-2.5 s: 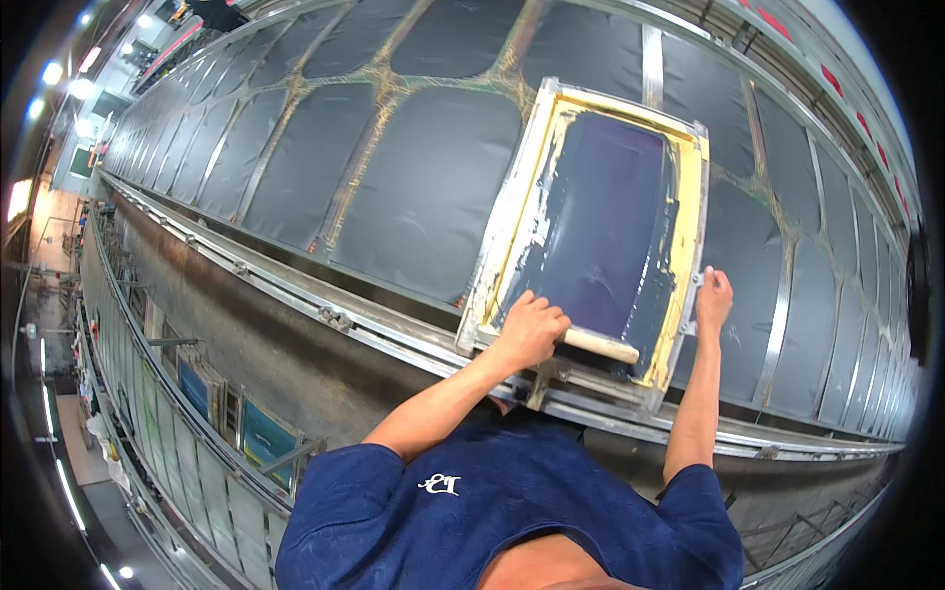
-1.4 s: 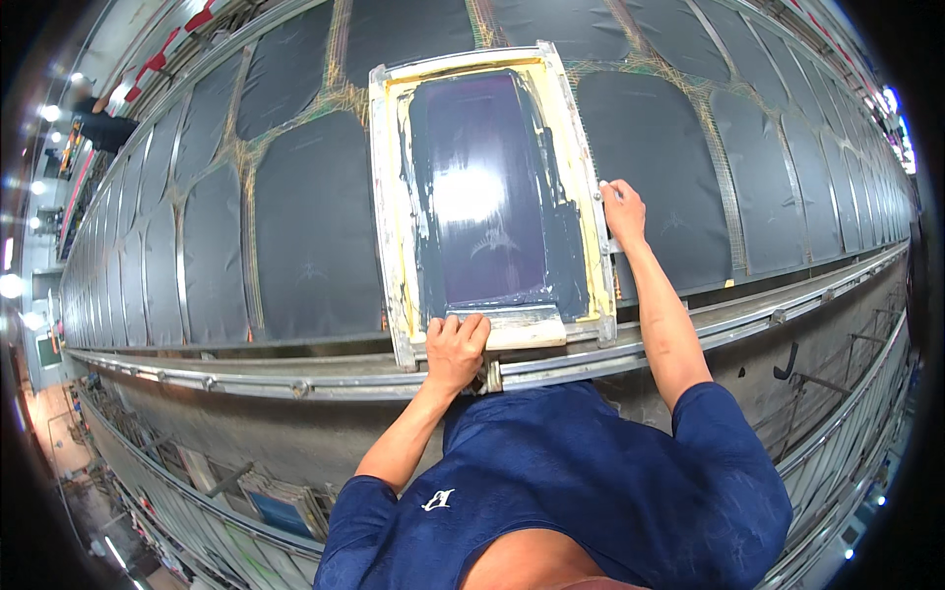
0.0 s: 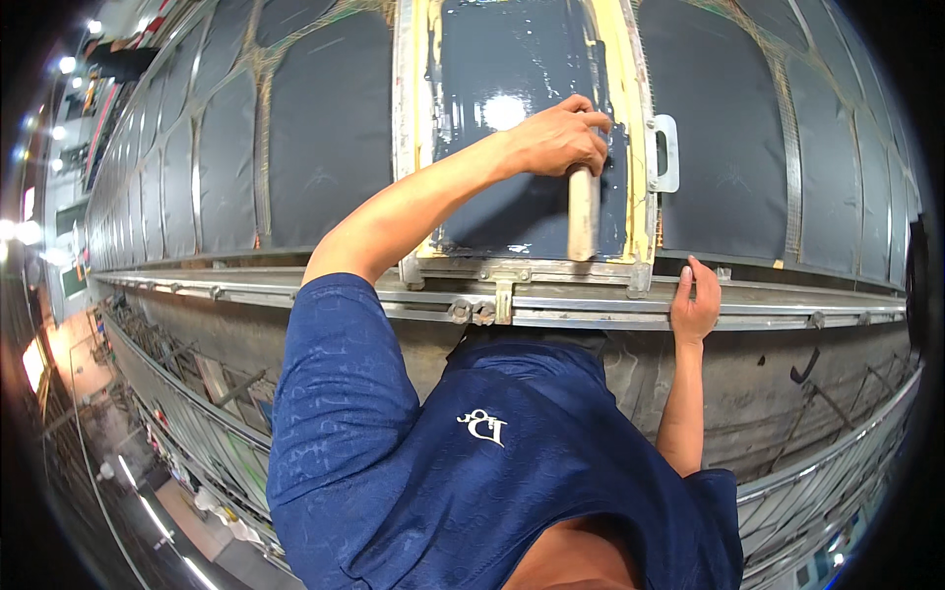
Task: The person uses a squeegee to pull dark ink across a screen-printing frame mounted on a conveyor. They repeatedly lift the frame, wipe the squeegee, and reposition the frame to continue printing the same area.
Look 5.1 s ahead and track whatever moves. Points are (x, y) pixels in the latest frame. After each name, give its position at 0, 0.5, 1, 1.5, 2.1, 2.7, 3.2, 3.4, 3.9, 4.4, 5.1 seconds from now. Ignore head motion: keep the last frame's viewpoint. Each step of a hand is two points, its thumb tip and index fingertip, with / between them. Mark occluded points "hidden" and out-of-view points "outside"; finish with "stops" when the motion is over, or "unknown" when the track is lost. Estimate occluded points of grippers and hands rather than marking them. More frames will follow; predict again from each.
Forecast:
yellow-taped screen-printing frame: (523, 118) (523, 118) (523, 118) (523, 118) (523, 118) (523, 118) (523, 118) (523, 118) (523, 118) (561, 145) (497, 95)
wooden-handled squeegee: (583, 189) (458, 174) (521, 180) outside (512, 1) (528, 217) outside outside (524, 40) (581, 240) (489, 213)
left hand: (570, 167)/(590, 172) (447, 216)/(433, 203) (510, 210)/(496, 205) (482, 1)/outside (490, 23)/(486, 5) (498, 221)/(495, 207) outside outside (495, 60)/(494, 40) (533, 236)/(543, 223) (457, 228)/(465, 215)
right hand: (686, 269)/(690, 258) (681, 267)/(687, 256) (695, 232)/(698, 218) (542, 1)/outside (547, 24)/(551, 9) (566, 221)/(569, 213) outside outside (552, 63)/(557, 46) (625, 195)/(632, 162) (638, 100)/(642, 99)

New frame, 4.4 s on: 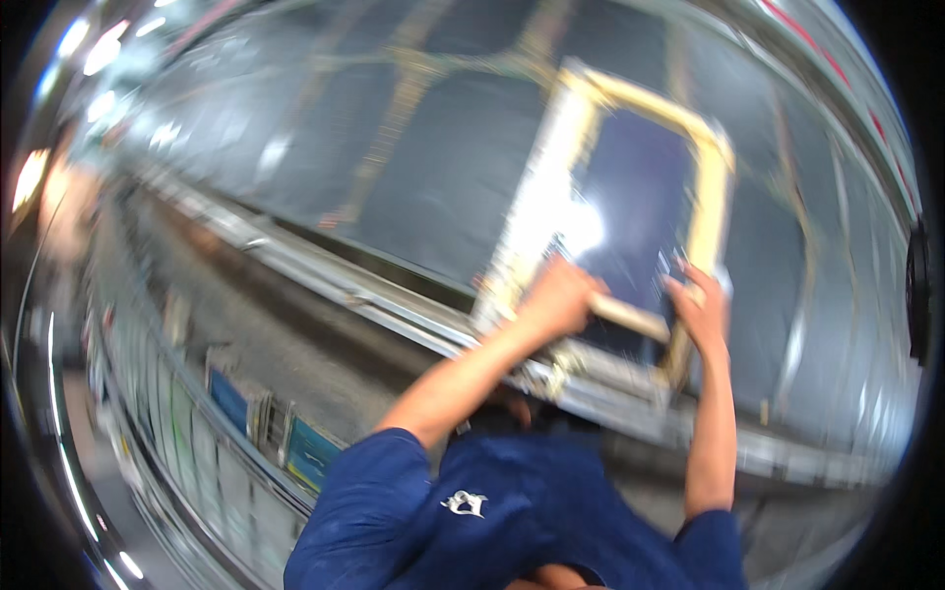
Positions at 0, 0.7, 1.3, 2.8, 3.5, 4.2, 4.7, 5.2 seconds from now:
yellow-taped screen-printing frame: (617, 229) (572, 168) (413, 163) (464, 159) stops
wooden-handled squeegee: (616, 311) (547, 265) (346, 280) (500, 40) (444, 199) (497, 59) (501, 42) (435, 224)
left hand: (575, 297)/(589, 288) (511, 268)/(524, 259) (315, 292)/(326, 275) (476, 48)/(486, 34) (420, 204)/(424, 191) (469, 72)/(474, 56) (477, 55)/(485, 38) (410, 217)/(413, 209)
right hand: (664, 282)/(674, 258) (689, 210)/(691, 211) (499, 188)/(503, 187) (516, 62)/(527, 47) (469, 216)/(481, 207) (514, 80)/(525, 70) (515, 62)/(524, 50) (463, 238)/(472, 226)

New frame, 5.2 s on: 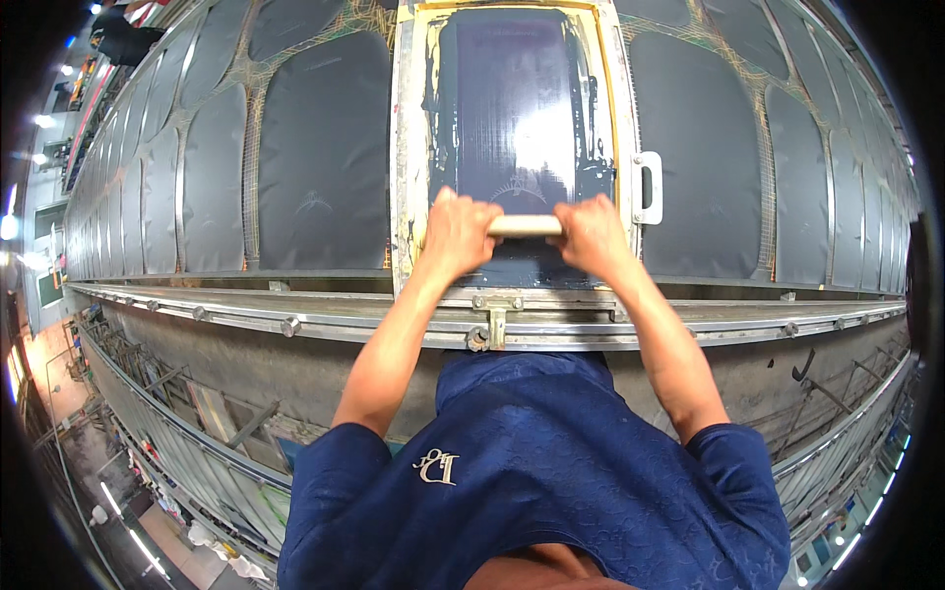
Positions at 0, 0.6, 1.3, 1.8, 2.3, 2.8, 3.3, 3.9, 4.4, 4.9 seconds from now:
yellow-taped screen-printing frame: (514, 140) (524, 139) (404, 133) (407, 146) stops
wooden-handled squeegee: (523, 229) (527, 252) (389, 287) (383, 188) (367, 0) (379, 13) (385, 223) (382, 75) outside (392, 103)
left hand: (490, 228)/(493, 218) (482, 259)/(491, 245) (356, 297)/(362, 279) (340, 201)/(356, 173) (356, 18)/(353, 6) (364, 35)/(366, 16) (363, 231)/(362, 219) (363, 97)/(361, 83) (375, 14)/outside (370, 122)/(371, 106)
right hand: (556, 235)/(564, 220) (653, 136)/(655, 146) (522, 126)/(529, 129) (512, 150)/(524, 152) (394, 11)/outside (404, 28)/(419, 11) (408, 230)/(423, 219) (407, 91)/(422, 75) (412, 5)/outside (415, 116)/(428, 100)

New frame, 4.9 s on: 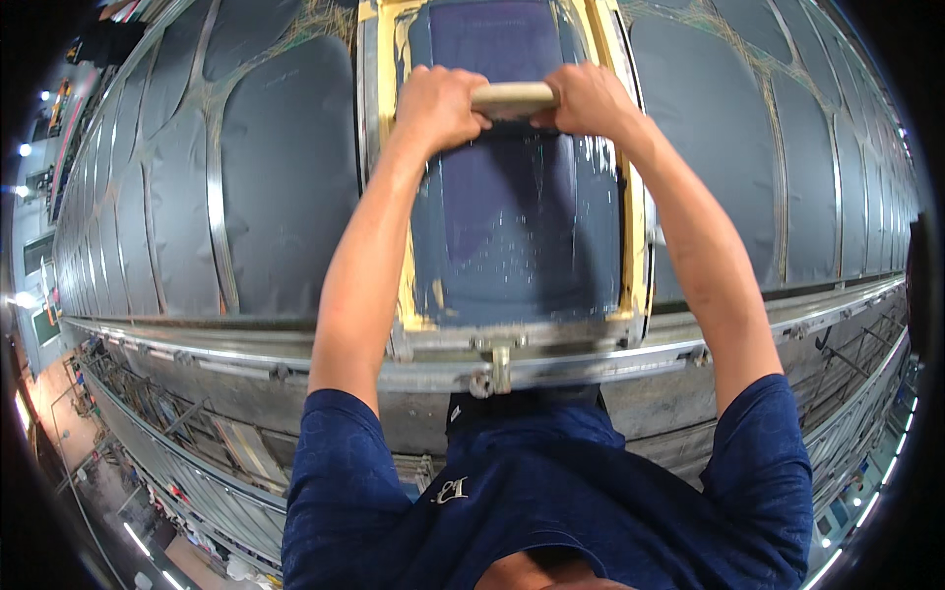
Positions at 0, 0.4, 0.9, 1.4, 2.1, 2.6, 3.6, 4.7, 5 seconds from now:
yellow-taped screen-printing frame: (509, 162) (509, 151) (505, 144) (316, 151) (321, 173) stops
wooden-handled squeegee: (512, 100) (519, 264) (514, 285) (304, 286) (298, 293) (284, 74) (252, 69) (284, 50) (283, 42)
left hand: (485, 121)/(484, 102) (483, 278)/(488, 264) (479, 294)/(485, 276) (283, 297)/(284, 286) (270, 301)/(276, 283) (260, 94)/(261, 81) (239, 84)/(234, 71) (262, 73)/(260, 58) (267, 69)/(269, 52)
right hand: (541, 120)/(554, 103) (545, 273)/(566, 239) (662, 142)/(659, 146) (424, 148)/(434, 149) (416, 162)/(429, 158) (613, 331)/(632, 316) (624, 378)/(654, 388) (434, 62)/(432, 22) (297, 48)/(308, 27)

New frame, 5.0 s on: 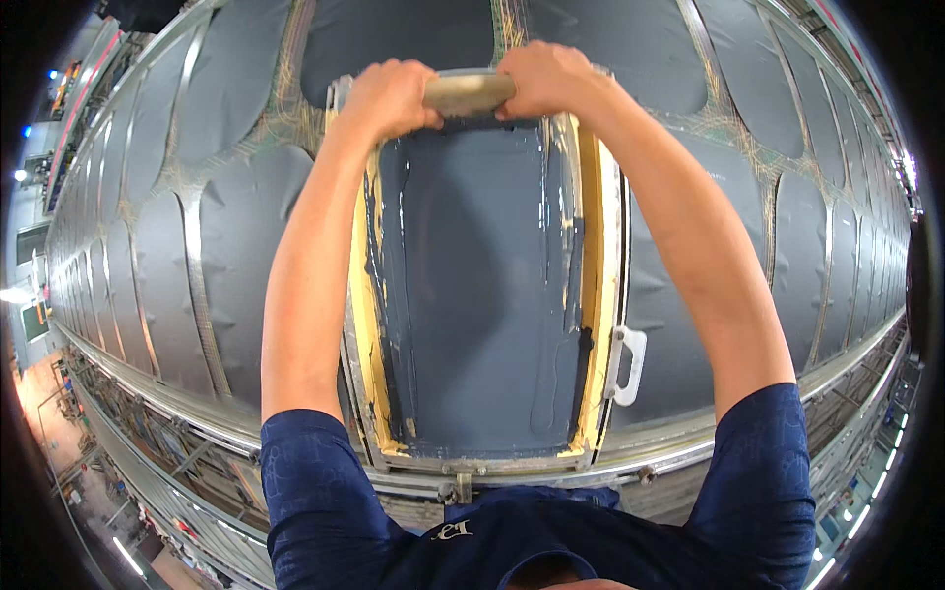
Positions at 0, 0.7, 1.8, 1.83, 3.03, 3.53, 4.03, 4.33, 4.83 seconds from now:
yellow-taped screen-printing frame: (481, 273) (481, 273) (481, 273) (481, 273) (481, 273) (484, 265) (401, 253) (299, 278) (299, 289)
wooden-handled squeegee: (468, 93) (445, 272) (458, 346) (460, 323) (493, 374) (494, 419) (403, 421) (298, 421) (287, 396)
left hand: (434, 123)/(434, 95) (422, 289)/(424, 264) (436, 357)/(434, 343) (438, 331)/(436, 317) (455, 380)/(456, 377) (446, 423)/(458, 411) (363, 422)/(367, 416) (270, 420)/(273, 416) (259, 393)/(264, 384)
right hand: (502, 115)/(508, 85) (493, 290)/(493, 268) (508, 357)/(514, 347) (511, 333)/(517, 321) (530, 380)/(533, 369) (639, 286)/(647, 280) (552, 286)/(558, 280) (398, 292)/(411, 291) (405, 311)/(424, 308)

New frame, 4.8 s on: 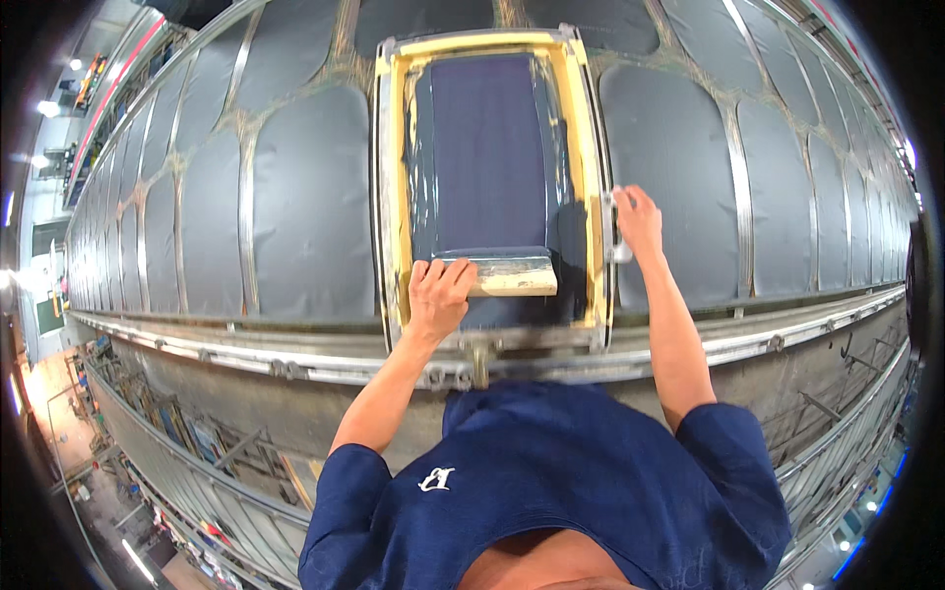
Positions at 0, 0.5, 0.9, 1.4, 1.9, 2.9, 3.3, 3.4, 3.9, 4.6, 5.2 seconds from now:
yellow-taped screen-printing frame: (490, 184) (490, 184) (490, 184) (490, 184) (490, 184) (490, 184) (490, 184) (495, 183) (472, 169) (332, 199) (308, 198)
wooden-handled squeegee: (496, 277) (490, 52) (486, 49) (509, 268) (493, 145) (507, 173) (508, 289) (514, 294) (469, 295) (316, 334) (311, 133)
left hand: (451, 283)/(469, 266) (460, 69)/(460, 56) (462, 68)/(459, 51) (476, 274)/(476, 266) (464, 160)/(461, 148) (475, 189)/(471, 178) (474, 296)/(472, 287) (471, 300)/(474, 290) (425, 304)/(432, 291) (295, 333)/(297, 330) (285, 146)/(289, 137)
right hand: (616, 192)/(621, 197) (523, 64)/(521, 38) (514, 65)/(517, 51) (539, 270)/(543, 261) (523, 158)/(530, 147) (531, 188)/(539, 176) (564, 220)/(573, 199) (611, 177)/(623, 169) (601, 147)/(612, 158) (418, 179)/(430, 184) (334, 125)/(345, 107)

